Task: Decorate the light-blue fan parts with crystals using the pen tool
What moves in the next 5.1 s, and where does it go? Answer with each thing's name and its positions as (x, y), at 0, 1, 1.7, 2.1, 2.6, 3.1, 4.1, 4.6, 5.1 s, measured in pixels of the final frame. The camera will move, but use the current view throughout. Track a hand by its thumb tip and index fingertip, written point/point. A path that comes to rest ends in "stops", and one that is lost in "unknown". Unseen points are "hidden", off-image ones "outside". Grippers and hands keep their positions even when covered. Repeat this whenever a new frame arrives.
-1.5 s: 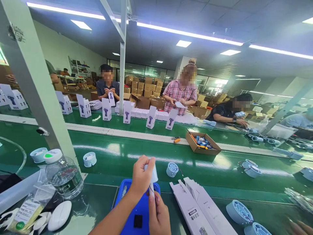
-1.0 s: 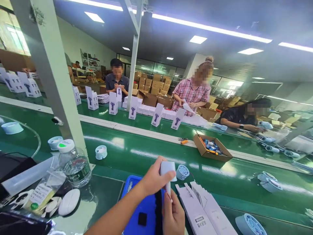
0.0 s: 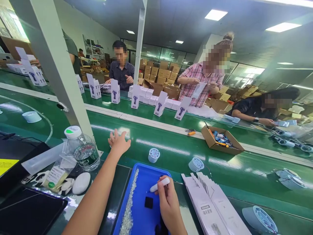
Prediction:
white pen tool: (160, 185) (170, 186) (166, 188) (157, 194) (178, 182) (169, 188) (160, 187) (156, 193) (178, 181)
light-blue round fan part: (117, 137) (132, 131) (134, 133) (147, 139) (168, 152) (153, 143) (145, 144) (146, 145) (164, 154)
left hand: (130, 140)/(126, 133) (132, 127)/(132, 126) (134, 126)/(135, 128) (149, 133)/(148, 136) (166, 148)/(158, 147) (152, 138)/(147, 139) (152, 139)/(147, 140) (153, 140)/(149, 141) (166, 149)/(160, 150)
right hand: (161, 182)/(158, 181) (168, 183)/(168, 184) (164, 186)/(163, 185) (158, 191)/(156, 190) (180, 186)/(177, 177) (170, 186)/(166, 183) (161, 186)/(157, 184) (158, 191)/(155, 190) (181, 186)/(179, 180)

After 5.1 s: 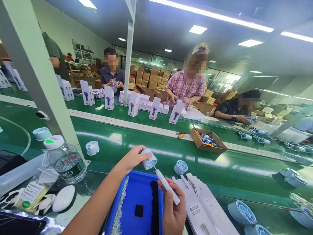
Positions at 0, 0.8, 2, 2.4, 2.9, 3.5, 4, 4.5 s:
white pen tool: (167, 186) (168, 187) hidden (145, 189) (141, 190) (159, 185) (159, 182) (150, 192)
light-blue round fan part: (149, 159) (161, 163) (153, 161) (131, 156) (128, 159) stops
light-blue round fan part: (92, 148) (92, 148) (92, 148) (92, 148) (105, 149) (115, 149) (121, 146) (123, 145)
left hand: (155, 154)/(149, 155) (159, 156)/(151, 156) (162, 157)/(154, 156) (140, 161)/(142, 151) (125, 146)/(125, 141) (125, 155)/(124, 147) (132, 142)/(128, 139) (132, 138)/(132, 140)

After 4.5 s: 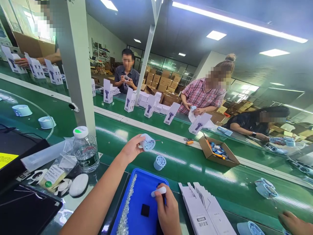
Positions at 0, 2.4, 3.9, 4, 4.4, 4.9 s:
white pen tool: (158, 192) (168, 186) (168, 190) stops
light-blue round fan part: (147, 142) (178, 158) (156, 161) stops
light-blue round fan part: (76, 124) (76, 124) (110, 139) (114, 140) (126, 148) (128, 146)
left hand: (146, 137)/(145, 139) (170, 154)/(160, 152) (117, 144)/(119, 140) (116, 143)/(120, 142) (127, 143)/(128, 143) (131, 143)/(127, 144)
right hand: (159, 193)/(156, 194) (168, 188)/(169, 179) (167, 185)/(166, 189) (170, 186)/(168, 187) (169, 185)/(166, 189) (169, 186)/(166, 190)

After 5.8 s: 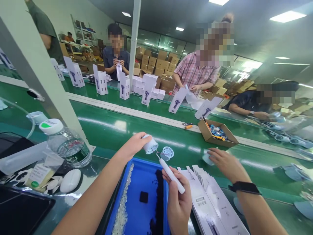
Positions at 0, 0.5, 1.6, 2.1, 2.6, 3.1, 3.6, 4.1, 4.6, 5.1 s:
white pen tool: (172, 176) (173, 174) (163, 173) (149, 178) (145, 177) (148, 178) (145, 179) (161, 178) stops
light-blue round fan part: (150, 144) (168, 148) (147, 150) (134, 143) (136, 147) stops
light-blue round fan part: (36, 117) (36, 117) (36, 117) (36, 117) (36, 117) (80, 130) (111, 132) (110, 135) (108, 130) (110, 130)
left hand: (153, 136)/(150, 141) (160, 140)/(154, 145) (166, 150)/(155, 142) (142, 145)/(142, 137) (113, 133)/(106, 128) (108, 134)/(99, 132) (124, 132)/(122, 132) (122, 137)/(120, 136) (131, 126)/(127, 129) (133, 125)/(130, 129)
right hand: (175, 182)/(173, 175) (176, 179)/(174, 171) (160, 179)/(160, 173) (150, 179)/(149, 174) (146, 179)/(143, 174) (148, 179)/(146, 173) (147, 179)/(144, 175) (160, 176)/(158, 176) (159, 176)/(157, 177) (157, 177)/(156, 177)

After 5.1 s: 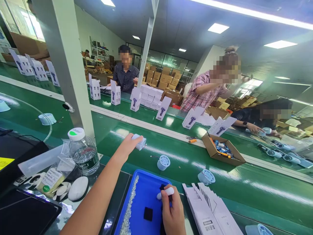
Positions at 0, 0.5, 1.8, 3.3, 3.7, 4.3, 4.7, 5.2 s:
white pen tool: (165, 193) (163, 201) (178, 190) hidden (169, 189) (152, 194) (151, 194) (160, 194)
light-blue round fan part: (139, 142) (156, 149) (186, 164) (188, 157) (171, 151) (161, 163) stops
light-blue round fan part: (69, 128) (69, 128) (69, 128) (69, 128) (69, 128) (94, 136) (108, 140) (123, 144)
left hand: (143, 136)/(139, 139) (156, 143)/(150, 144) (173, 160)/(167, 160) (169, 164)/(164, 156) (158, 158)/(156, 148) (126, 142)/(126, 140) (124, 145)/(124, 147) (124, 145)/(124, 146)
right hand: (164, 191)/(162, 191) (163, 201)/(161, 197) (211, 176)/(208, 168) unknown

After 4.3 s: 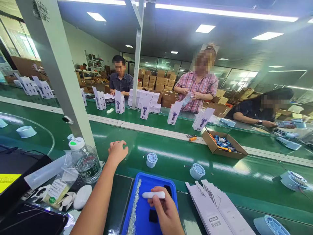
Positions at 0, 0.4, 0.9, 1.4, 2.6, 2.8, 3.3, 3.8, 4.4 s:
white pen tool: (154, 195) (153, 195) (162, 194) (161, 195) (170, 196) (173, 194) (166, 196) (172, 195) (177, 189)
light-blue round fan part: (109, 146) (115, 148) (123, 149) (134, 144) (134, 144) (135, 144) (136, 145) (148, 153) (164, 161)
left hand: (126, 147)/(126, 145) (125, 151)/(125, 152) (124, 151)/(124, 151) (137, 138)/(133, 142) (138, 137)/(133, 142) (140, 137)/(134, 143) (141, 139)/(135, 142) (154, 147)/(150, 148) (166, 155)/(159, 157)
right hand: (157, 194)/(152, 191) (156, 194)/(152, 191) (162, 193)/(160, 191) (160, 194)/(158, 193) (166, 192)/(166, 197) (170, 189)/(170, 195) (165, 192)/(164, 197) (172, 197)/(170, 192) (179, 194)/(178, 186)

